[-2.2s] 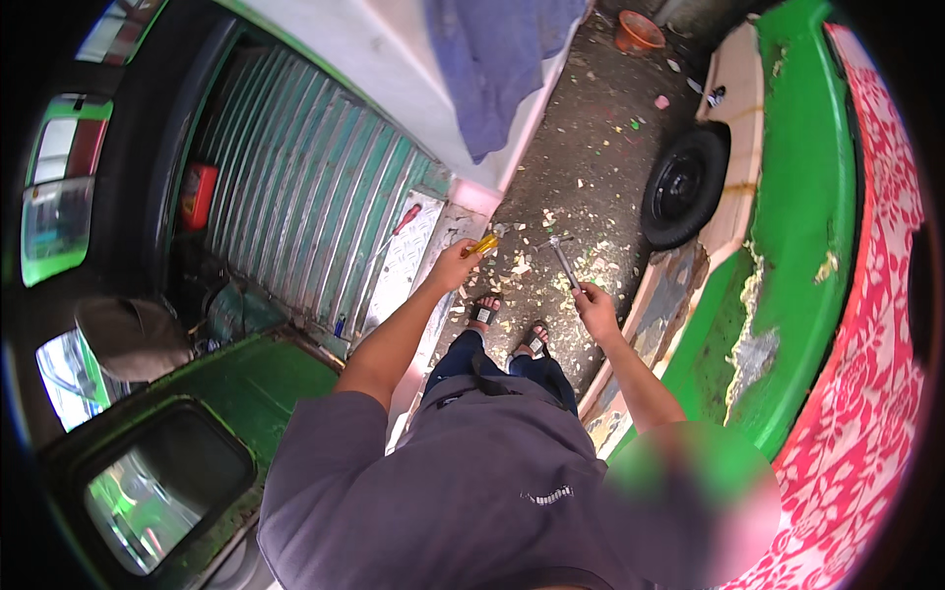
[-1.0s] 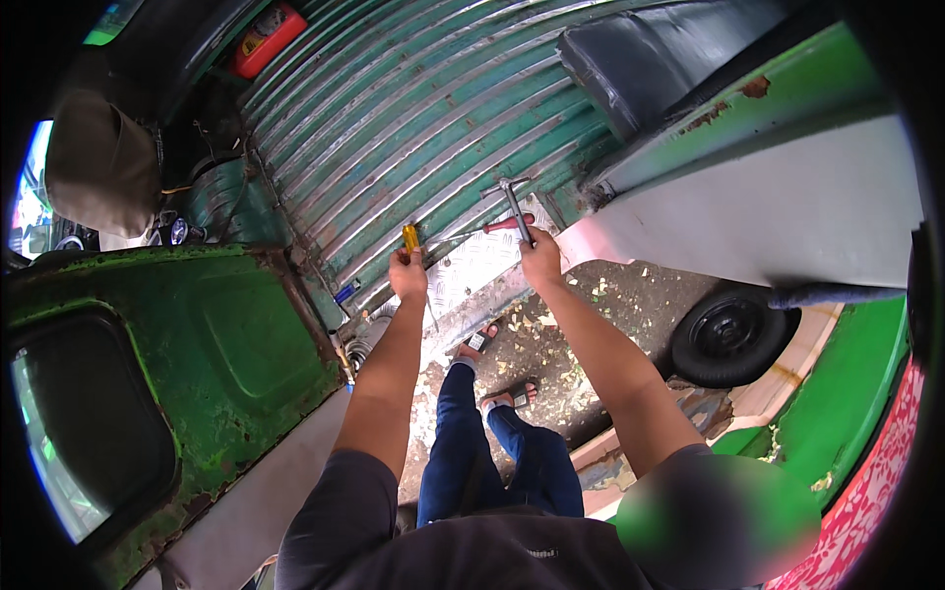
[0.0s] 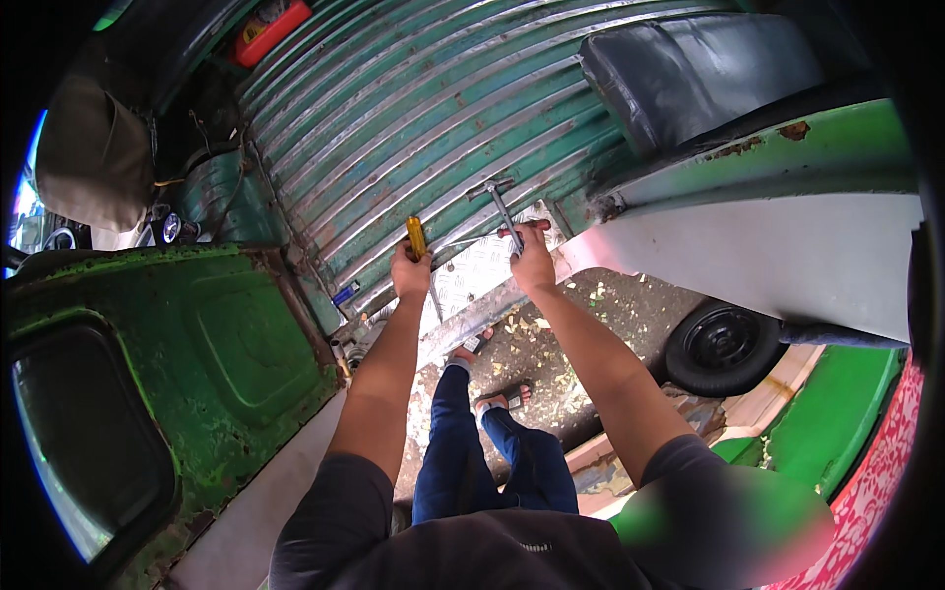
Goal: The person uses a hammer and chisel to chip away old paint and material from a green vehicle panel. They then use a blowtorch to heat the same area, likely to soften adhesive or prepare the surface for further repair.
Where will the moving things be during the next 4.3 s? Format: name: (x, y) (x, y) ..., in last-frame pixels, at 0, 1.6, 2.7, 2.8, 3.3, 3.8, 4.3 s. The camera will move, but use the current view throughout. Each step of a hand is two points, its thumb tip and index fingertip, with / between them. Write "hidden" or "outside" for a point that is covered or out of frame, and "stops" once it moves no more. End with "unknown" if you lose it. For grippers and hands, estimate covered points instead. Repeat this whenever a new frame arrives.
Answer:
blowtorch on butane canister: (350, 358) (350, 358) (367, 353) (368, 353) (362, 352) (343, 354) (324, 356)
left hand: (428, 253)/(410, 245) (335, 358)/(337, 345) (385, 359)/(360, 325) (388, 359)/(362, 326) (390, 357)/(359, 325) (370, 353)/(335, 332) (350, 349)/(316, 342)
right hand: (515, 256)/(517, 229) (470, 368)/(482, 337) (395, 354)/(389, 323) (395, 353)/(389, 323) (417, 337)/(419, 306) (431, 325)/(434, 299) (383, 301)/(381, 280)

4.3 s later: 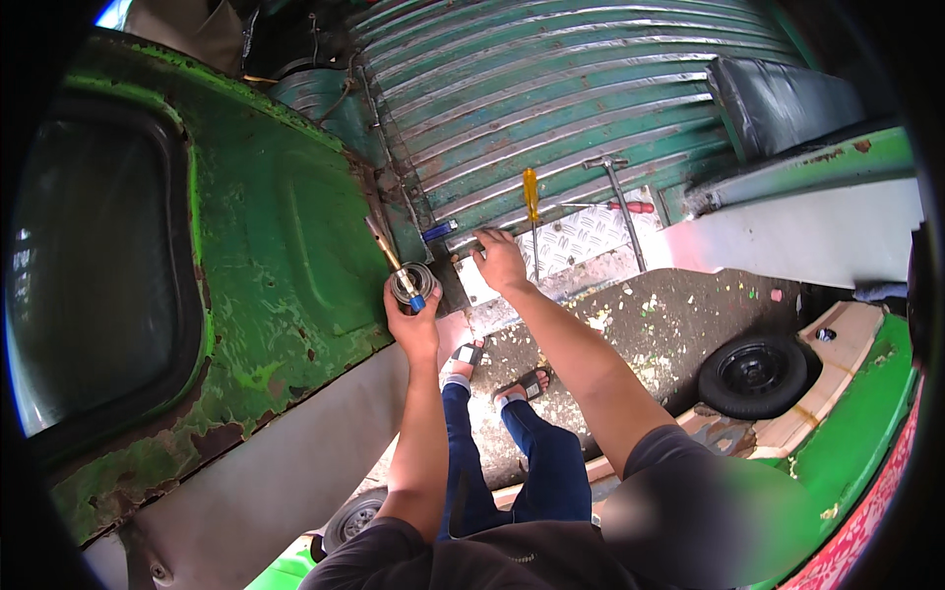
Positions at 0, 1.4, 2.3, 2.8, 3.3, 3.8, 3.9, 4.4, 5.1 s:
blowtorch on butane canister: (412, 286) (513, 311) (732, 507) (737, 537) (766, 534) (770, 538) stops
blue lighter: (439, 230) (629, 324) hidden hidden hidden hidden hidden hidden hidden
left hand: (436, 290)/(394, 276) (521, 319)/(508, 271) (727, 508)/(749, 471) (724, 545)/(751, 520) (770, 526)/(784, 519) (780, 532)/(791, 532) (782, 531)/(794, 530) (784, 530)/(795, 527) (782, 538)/(794, 536)
right hand: (473, 252)/(475, 232) (625, 323)/(621, 311) (708, 526)/(731, 510) (718, 542)/(738, 531) (756, 530)/(763, 530) (756, 529)/(760, 533) stops

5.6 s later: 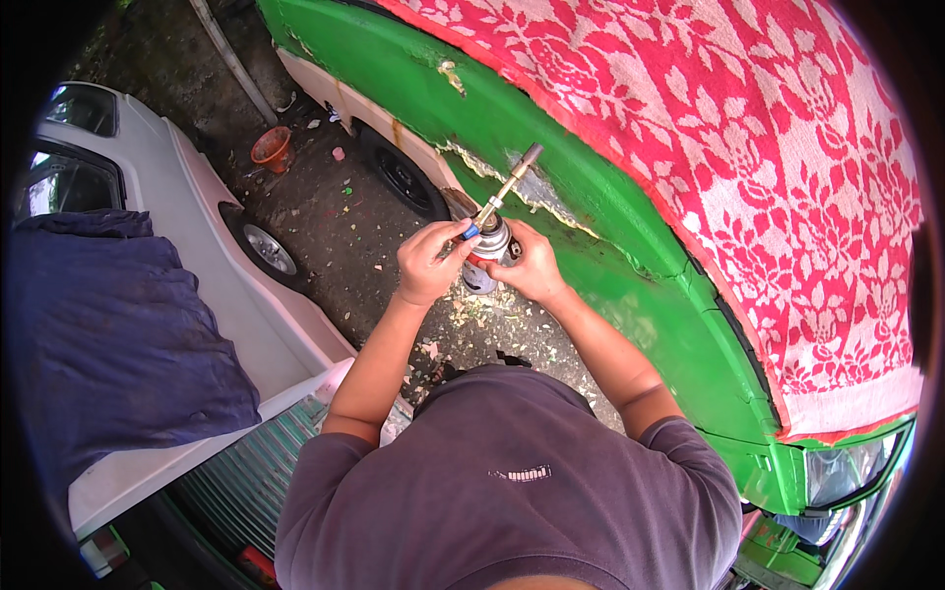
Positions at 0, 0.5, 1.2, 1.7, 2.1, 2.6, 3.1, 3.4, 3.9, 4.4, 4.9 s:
blowtorch on butane canister: (487, 249) (477, 255) (477, 265) (482, 259) (473, 263) (429, 274) stops
left hand: (473, 237)/(466, 221) (466, 243)/(456, 228) (466, 254)/(453, 224) (457, 259)/(463, 242) (454, 281)/(457, 257) (420, 307)/(408, 267) (417, 310)/(399, 270) (420, 309)/(401, 269) (425, 307)/(402, 269) stops
right hand: (487, 266)/(496, 222) (479, 269)/(482, 225) (484, 277)/(482, 237) (499, 266)/(490, 222) (494, 265)/(485, 227) (484, 256)/(474, 237) (488, 245)/(482, 261) (482, 246)/(475, 260) (478, 243)/(473, 257) stops

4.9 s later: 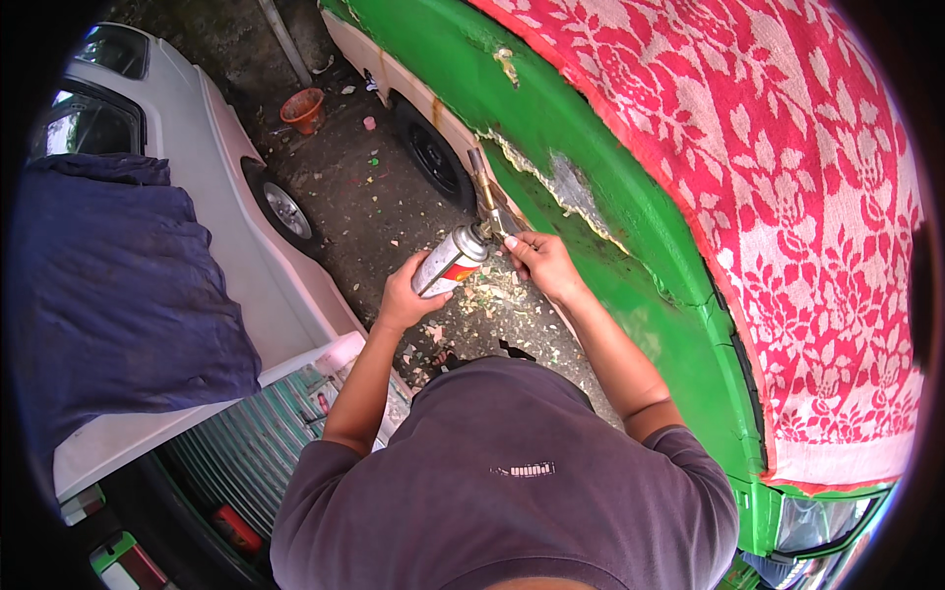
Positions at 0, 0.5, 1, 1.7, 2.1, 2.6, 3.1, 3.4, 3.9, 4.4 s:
blowtorch on butane canister: (455, 258) (454, 259) (453, 259) (459, 257) (458, 257) (455, 263) (449, 262) (450, 275) (439, 287) (437, 291)
blue lighter: hidden (534, 282) (534, 282) hidden hidden (538, 272) (549, 259) (539, 250) (537, 243) (524, 231)
left hand: (448, 294)/(429, 253) (448, 294)/(429, 253) (448, 293)/(429, 251) (452, 295)/(439, 250) (454, 294)/(438, 250) (452, 296)/(440, 248) (445, 296)/(439, 251) (441, 309)/(445, 265) (441, 317)/(444, 264) (434, 318)/(442, 268)
right hand: (506, 240)/(503, 252) (509, 236)/(502, 254) (508, 236)/(501, 254) (510, 235)/(501, 254) (508, 236)/(504, 254) (541, 259)/(518, 242) (546, 263)/(544, 234) (534, 249)/(536, 227) (541, 214)/(528, 236) (530, 207)/(515, 225)

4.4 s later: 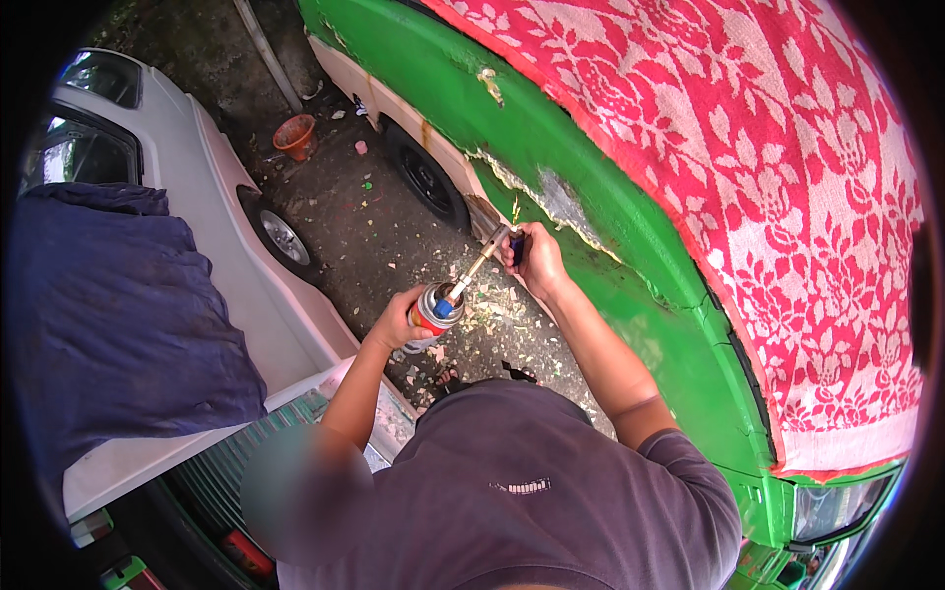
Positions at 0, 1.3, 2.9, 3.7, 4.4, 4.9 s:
blowtorch on butane canister: (436, 311) (428, 319) (423, 432) (445, 480) (431, 497) (423, 461)
blue lighter: (517, 248) (486, 305) (452, 399) (403, 435) (370, 465) (370, 465)
left hand: (434, 337)/(440, 288) (441, 343)/(421, 304) (442, 443)/(414, 422) (461, 476)/(438, 477) (441, 493)/(427, 496) (444, 465)/(413, 460)
right hand: (521, 224)/(507, 242) (484, 304)/(479, 301) (463, 387)/(456, 379) (408, 425)/(406, 420) (381, 442)/(373, 437) (436, 435)/(421, 424)

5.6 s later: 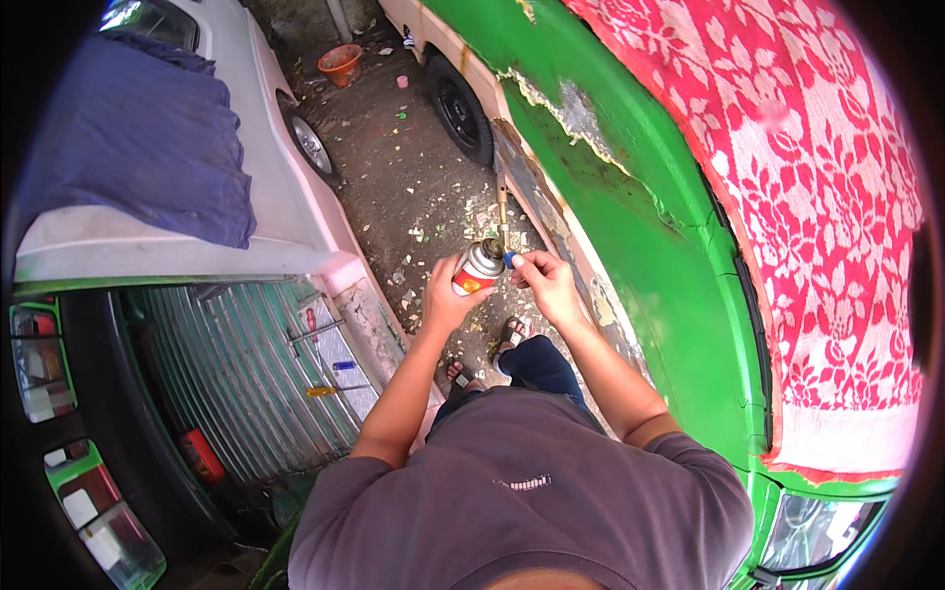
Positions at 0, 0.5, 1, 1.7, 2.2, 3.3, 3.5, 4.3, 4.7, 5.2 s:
blowtorch on butane canister: (478, 267) (486, 223) (469, 189) (458, 174) (458, 171) (459, 168) stops
left hand: (491, 291)/(462, 255) (500, 247)/(467, 216) (481, 213)/(454, 182) (469, 201)/(445, 168) (470, 198)/(446, 164) (472, 193)/(446, 161) stops
right hand: (513, 260)/(511, 267) (520, 208)/(519, 225) (504, 171)/(500, 187) (490, 156)/(485, 170) stops

